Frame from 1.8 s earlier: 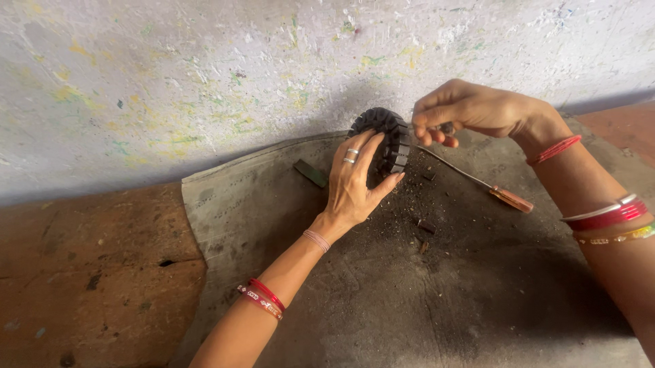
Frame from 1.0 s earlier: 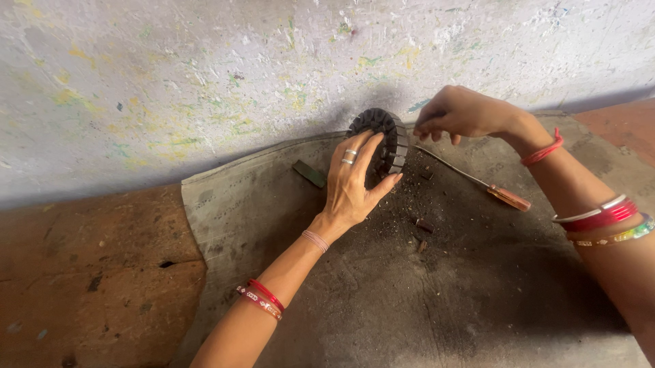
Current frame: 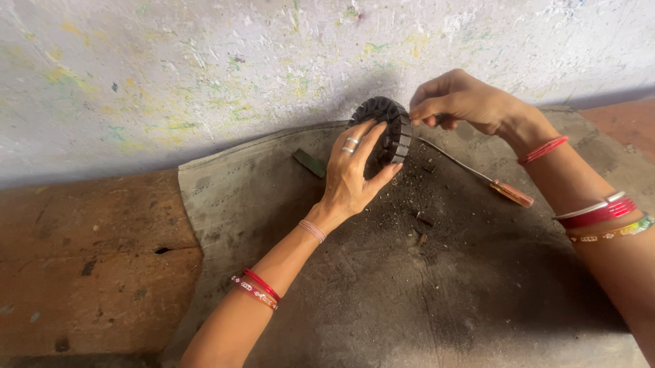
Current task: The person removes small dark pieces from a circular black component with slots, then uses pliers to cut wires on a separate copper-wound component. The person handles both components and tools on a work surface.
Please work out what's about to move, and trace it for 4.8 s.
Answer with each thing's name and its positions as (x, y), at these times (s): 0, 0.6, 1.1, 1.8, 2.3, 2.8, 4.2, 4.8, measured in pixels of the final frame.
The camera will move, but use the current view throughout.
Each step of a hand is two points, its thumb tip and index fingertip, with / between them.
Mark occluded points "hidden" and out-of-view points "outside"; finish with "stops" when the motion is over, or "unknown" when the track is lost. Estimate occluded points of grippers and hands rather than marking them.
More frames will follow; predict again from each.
black slotted circular stator: (382, 133) (381, 132) (380, 132) (383, 133) (381, 133) (380, 134) (382, 134) (383, 151)
small dark sandpaper piece: hidden hidden hidden hidden hidden hidden (424, 97) (374, 115)
left hand: (400, 165)/(381, 124) (396, 164)/(380, 123) (397, 164)/(379, 123) (397, 164)/(381, 124) (395, 164)/(379, 125) (396, 164)/(380, 125) (396, 164)/(382, 126) (404, 115)/(372, 78)
right hand: (416, 115)/(418, 120) (421, 101)/(421, 106) (409, 100)/(409, 110) (415, 118)/(448, 127) (403, 102)/(431, 124) (398, 124)/(402, 143) (428, 86)/(425, 91) (403, 89)/(381, 97)

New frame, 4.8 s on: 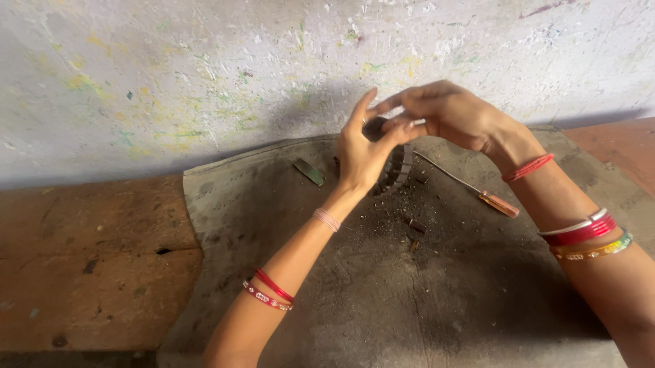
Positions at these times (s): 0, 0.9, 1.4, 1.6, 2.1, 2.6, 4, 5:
small dark sandpaper piece: (377, 126) (371, 132) (368, 135) (371, 131) (378, 126) (360, 126) (376, 126) (373, 128)
left hand: (405, 127)/(375, 92) (370, 137)/(369, 124) (371, 135)/(369, 136) (374, 138)/(374, 140) (387, 139)/(375, 114) (360, 124)/(361, 123) (375, 135)/(370, 112) (372, 127)/(371, 134)
right hand: (405, 103)/(384, 109) (386, 156)/(362, 126) (382, 136)/(366, 128) (381, 128)/(380, 126) (390, 122)/(387, 89) (407, 98)/(402, 65) (415, 86)/(415, 85) (383, 133)/(374, 121)

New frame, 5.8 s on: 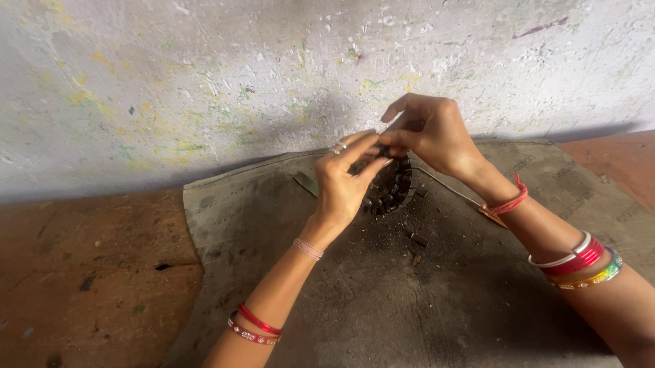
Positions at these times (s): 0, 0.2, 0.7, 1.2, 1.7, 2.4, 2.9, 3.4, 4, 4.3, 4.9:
small dark sandpaper piece: (383, 149) (374, 142) (366, 150) (368, 146) (370, 155) (375, 149) (373, 146) (374, 143) stops
left hand: (380, 161)/(377, 139) (372, 147)/(373, 142) (362, 154)/(368, 151) (359, 142)/(359, 142) (365, 153)/(370, 152) (366, 150)/(365, 146) (369, 152)/(373, 149) (376, 151)/(375, 147) (378, 151)/(379, 147) (370, 147)/(371, 141) (369, 145)/(368, 144)
right hand: (389, 131)/(387, 123) (384, 140)/(374, 136) (377, 149)/(374, 145) (378, 152)/(374, 151) (381, 153)/(380, 152) (387, 159)/(385, 152) (380, 149)/(378, 147) (387, 139)/(383, 131) (397, 127)/(386, 119) (382, 158)/(361, 130) (381, 146)/(371, 136)

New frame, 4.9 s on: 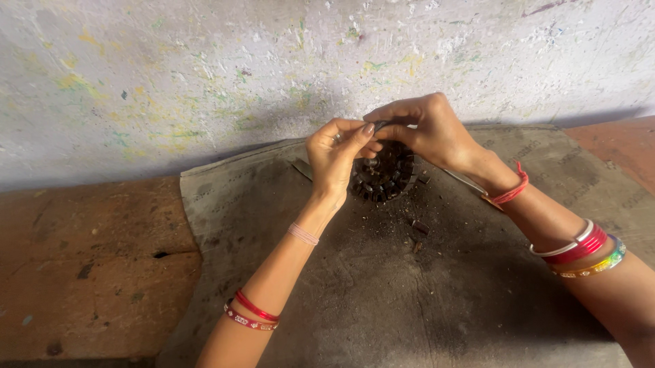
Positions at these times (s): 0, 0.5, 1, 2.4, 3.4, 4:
left hand: (369, 129)/(368, 128) (369, 128)/(375, 122) (377, 142)/(380, 128) (372, 136)/(368, 135) (370, 133)/(372, 130) (375, 137)/(372, 136)
right hand: (381, 130)/(371, 120) (387, 117)/(386, 109) (390, 127)/(383, 114) (379, 141)/(373, 126) (391, 123)/(389, 109) (379, 143)/(372, 123)

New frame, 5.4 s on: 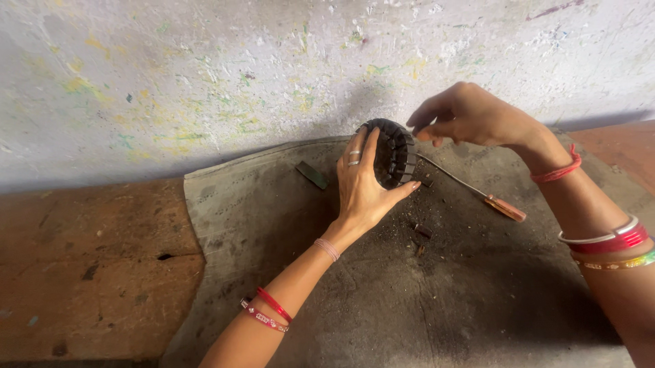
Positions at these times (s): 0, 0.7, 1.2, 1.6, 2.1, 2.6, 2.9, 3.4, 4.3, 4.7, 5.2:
small dark sandpaper piece: (414, 134) (420, 137) (419, 131) (415, 125) (413, 91) (421, 141) (454, 136) (442, 151) (439, 163) (445, 162) (450, 162)
left hand: (415, 186)/(373, 129) (403, 179)/(368, 124) (407, 190)/(376, 131) (405, 185)/(378, 130) (407, 188)/(382, 134) (402, 191)/(381, 136) (403, 190)/(382, 137) (406, 186)/(378, 132) stops
right hand: (425, 133)/(413, 125) (415, 140)/(403, 114) (414, 139)/(397, 121) (420, 127)/(403, 104) (413, 89)/(407, 75) (417, 152)/(408, 136) (422, 140)/(425, 113) (425, 165)/(419, 155) (419, 182)/(413, 178) (425, 178)/(415, 179) (446, 166)/(437, 177)

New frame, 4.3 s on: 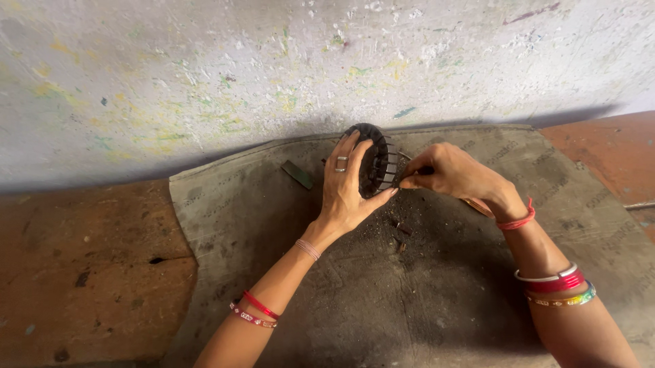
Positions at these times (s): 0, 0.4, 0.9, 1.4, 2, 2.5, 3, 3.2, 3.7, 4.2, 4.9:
left hand: (392, 191)/(369, 142) (395, 195)/(369, 141) (395, 193)/(368, 139) (394, 193)/(368, 140) (395, 193)/(369, 140) (396, 194)/(370, 142) (395, 193)/(376, 159) (396, 191)/(376, 159) (393, 189)/(372, 160) (394, 189)/(374, 165) (394, 191)/(372, 151)
right hand: (405, 189)/(399, 183) (410, 185)/(401, 186) (429, 170)/(421, 179) (416, 161)/(406, 163) (425, 129)/(417, 136) (425, 134)/(420, 144) (406, 144)/(401, 150) (402, 166)/(398, 160) (402, 161)/(404, 157) (405, 155)/(412, 153) (409, 153)/(407, 149)

